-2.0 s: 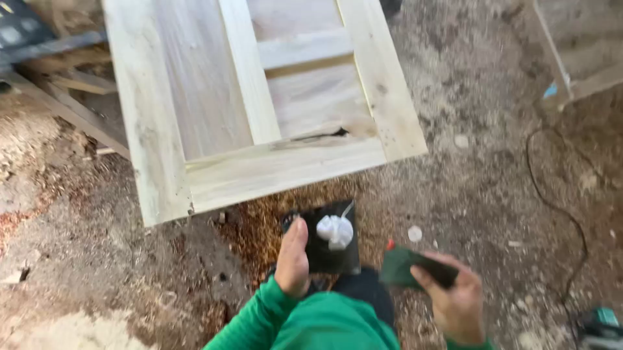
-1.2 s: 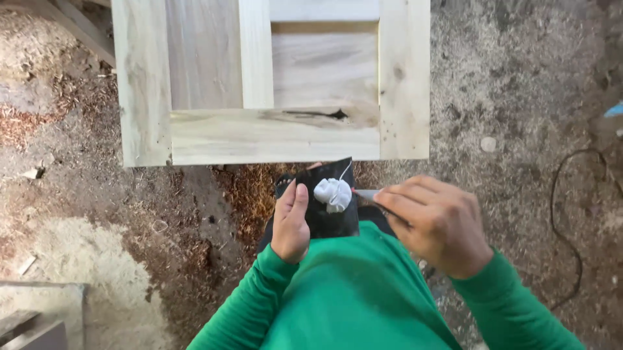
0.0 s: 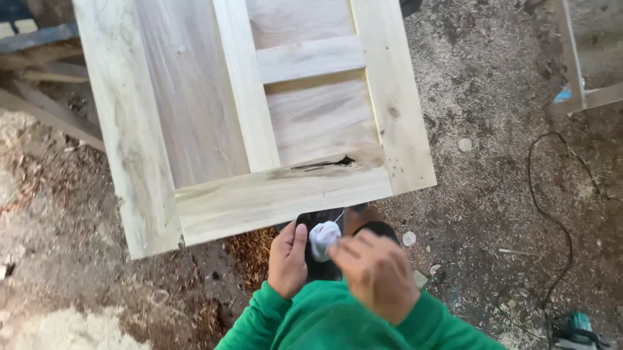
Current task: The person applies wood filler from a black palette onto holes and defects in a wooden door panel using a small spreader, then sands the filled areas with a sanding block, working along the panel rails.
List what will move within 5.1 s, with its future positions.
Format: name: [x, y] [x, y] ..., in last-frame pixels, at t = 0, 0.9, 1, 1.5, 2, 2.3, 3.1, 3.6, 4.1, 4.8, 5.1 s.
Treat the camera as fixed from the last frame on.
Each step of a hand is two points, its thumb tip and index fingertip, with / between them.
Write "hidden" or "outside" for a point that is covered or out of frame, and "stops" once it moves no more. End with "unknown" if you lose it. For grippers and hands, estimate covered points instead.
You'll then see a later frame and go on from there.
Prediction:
black metal filler palette: [321, 243] [325, 223] [330, 224] [326, 212] [320, 227] [318, 239] [326, 227] [327, 223] [326, 223] [313, 208] [315, 214]
small metal spreader with black grip: [341, 249] [341, 218] [347, 202] [347, 206] [335, 224] [334, 228] [344, 217] [339, 210] [329, 212] [330, 214] [338, 213]
left hand: [303, 226]/[315, 220] [308, 208]/[318, 205] [314, 209]/[323, 209] [308, 197]/[321, 195] [302, 213]/[314, 210] [300, 224]/[310, 220] [311, 209]/[313, 196] [308, 206]/[316, 196] [305, 202]/[316, 196] [295, 187]/[311, 179] [295, 195]/[310, 185]
right hand: [343, 265]/[332, 248] [350, 234]/[338, 221] [361, 217]/[347, 202] [361, 217]/[345, 206] [347, 238]/[332, 226] [342, 244]/[330, 229] [351, 223]/[344, 177] [346, 213]/[342, 195] [341, 220]/[329, 215] [342, 218]/[330, 208] [353, 228]/[337, 214]

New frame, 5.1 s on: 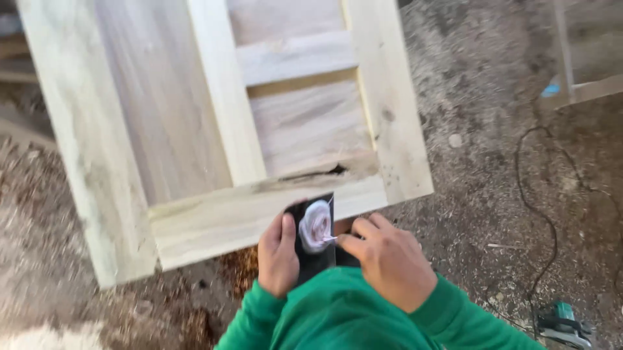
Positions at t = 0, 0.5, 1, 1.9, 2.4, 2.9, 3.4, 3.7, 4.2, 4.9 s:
black metal filler palette: [311, 236] [315, 236] [306, 240] [304, 248] [302, 251] [297, 237] [286, 242] [266, 247] [261, 252] [273, 249]
small metal spreader with black grip: [338, 238] [343, 235] [338, 230] [333, 244] [329, 243] [327, 251] [314, 260] [302, 259] [276, 266] [287, 227]
left hand: [288, 215]/[304, 202] [289, 221]/[306, 208] [279, 229]/[296, 214] [278, 240]/[290, 225] [275, 243]/[287, 226] [270, 230]/[282, 219] [254, 237]/[272, 226] [233, 254]/[250, 232] [227, 260]/[242, 234] [240, 252]/[259, 234]
right hand: [355, 256]/[336, 240] [359, 259]/[340, 247] [358, 261]/[336, 248] [346, 266]/[328, 244] [337, 265]/[324, 247] [340, 274]/[318, 254] [335, 278]/[313, 260] [318, 282]/[297, 271] [291, 290]/[268, 276] [313, 246]/[281, 232]

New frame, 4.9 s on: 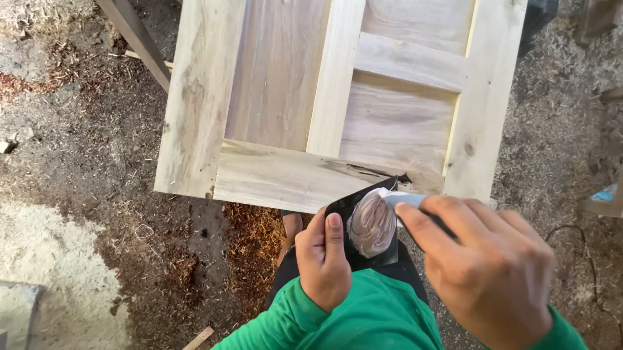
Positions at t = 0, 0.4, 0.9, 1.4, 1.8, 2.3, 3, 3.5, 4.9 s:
black metal filler palette: [363, 224] [357, 223] [354, 224] [350, 220] [352, 220] [381, 257] [393, 281] [385, 260] [374, 201]
small metal spreader with black grip: [414, 206] [400, 219] [401, 221] [395, 230] [394, 244] [460, 267] [461, 265] [462, 236] [439, 278]
left hand: [335, 213]/[349, 206] [331, 214]/[345, 205] [324, 215]/[345, 205] [325, 210]/[344, 196] [330, 209]/[342, 194] [348, 219]/[369, 202] [367, 233]/[388, 218] [359, 219]/[380, 208] [334, 186]/[348, 166]
right hand: [431, 234]/[407, 209] [404, 256]/[382, 232] [385, 257]/[371, 238] [403, 262]/[381, 238] [410, 270]/[391, 255] [437, 290]/[445, 297] [461, 261]/[469, 230] [451, 240]/[474, 223] [454, 289]/[437, 246]

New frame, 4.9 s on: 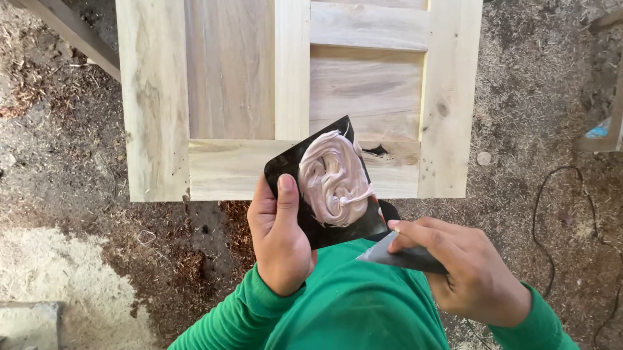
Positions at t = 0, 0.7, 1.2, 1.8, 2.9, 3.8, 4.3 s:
black metal filler palette: [327, 187] [324, 178] [318, 176] [330, 181] [358, 257] [344, 267] [313, 203]
small metal spreader with black grip: [401, 253] [415, 247] [381, 232] [372, 223] [404, 207] [408, 224] [397, 262]
left hand: [283, 178]/[297, 155] [283, 175]/[294, 151] [270, 184]/[287, 158] [296, 187]/[310, 157] [341, 219]/[356, 207] [319, 224]/[335, 218] [276, 194]/[287, 169]
right hand: [420, 260]/[393, 223] [446, 259]/[417, 224] [385, 265]/[364, 237] [370, 260]/[355, 237] [401, 196]/[416, 171] [396, 224]/[407, 197] [402, 286]/[418, 287]

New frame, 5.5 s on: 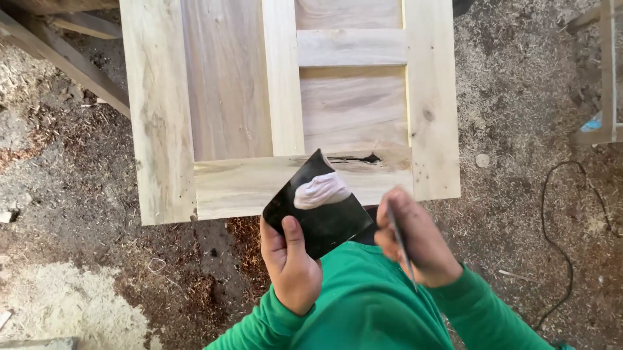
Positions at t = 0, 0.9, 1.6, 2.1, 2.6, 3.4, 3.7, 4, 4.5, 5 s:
black metal filler palette: [317, 207] [317, 209] [308, 196] [314, 200] [331, 220] [377, 283] [391, 292] [390, 283] [362, 289] [310, 270]
small metal spreader with black grip: [401, 243] [399, 236] [391, 238] [361, 235] [362, 220] [436, 229] [437, 251] [450, 254] [428, 226] [406, 213]
left hand: [289, 217]/[288, 191] [289, 220]/[285, 197] [280, 203]/[277, 178] [291, 216]/[282, 186] [315, 227]/[322, 205] [361, 246]/[378, 232] [376, 252]/[392, 238] [373, 245]/[388, 231] [351, 253]/[360, 242] [286, 253]/[301, 233]
right hand: [404, 195]/[391, 214] [393, 203]/[390, 225] [386, 274]/[382, 253] [357, 269]/[348, 252] [359, 260]/[347, 245] [434, 230]/[456, 182] [426, 265]/[459, 199] [436, 268]/[459, 212] [453, 199]/[448, 173] [405, 193]/[416, 181]

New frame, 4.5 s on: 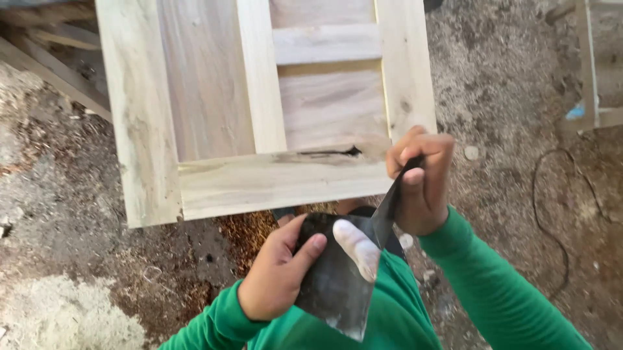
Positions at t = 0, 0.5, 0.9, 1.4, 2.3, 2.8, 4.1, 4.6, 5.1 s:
black metal filler palette: [337, 274] [287, 261] [243, 251] [136, 244] [74, 209] [37, 219] [17, 213] [22, 214] [14, 217]
small metal spreader with black grip: [391, 206] [386, 202] [334, 197] [253, 212] [155, 213] [172, 210] [165, 165] [170, 223] [157, 173]
left hand: [324, 240]/[334, 229] [262, 245]/[277, 225] [209, 248]/[215, 233] [118, 242]/[120, 223] [58, 203]/[65, 184] [22, 211]/[42, 194] [6, 202]/[29, 192] [10, 205]/[33, 192] [2, 206]/[25, 195]
right hand: [410, 177]/[409, 154] [383, 182]/[393, 171] [337, 193]/[337, 183] [254, 218]/[246, 207] [167, 218]/[149, 212] [169, 233]/[155, 213] [161, 182]/[151, 168] [168, 245]/[153, 226] [162, 180]/[149, 170]

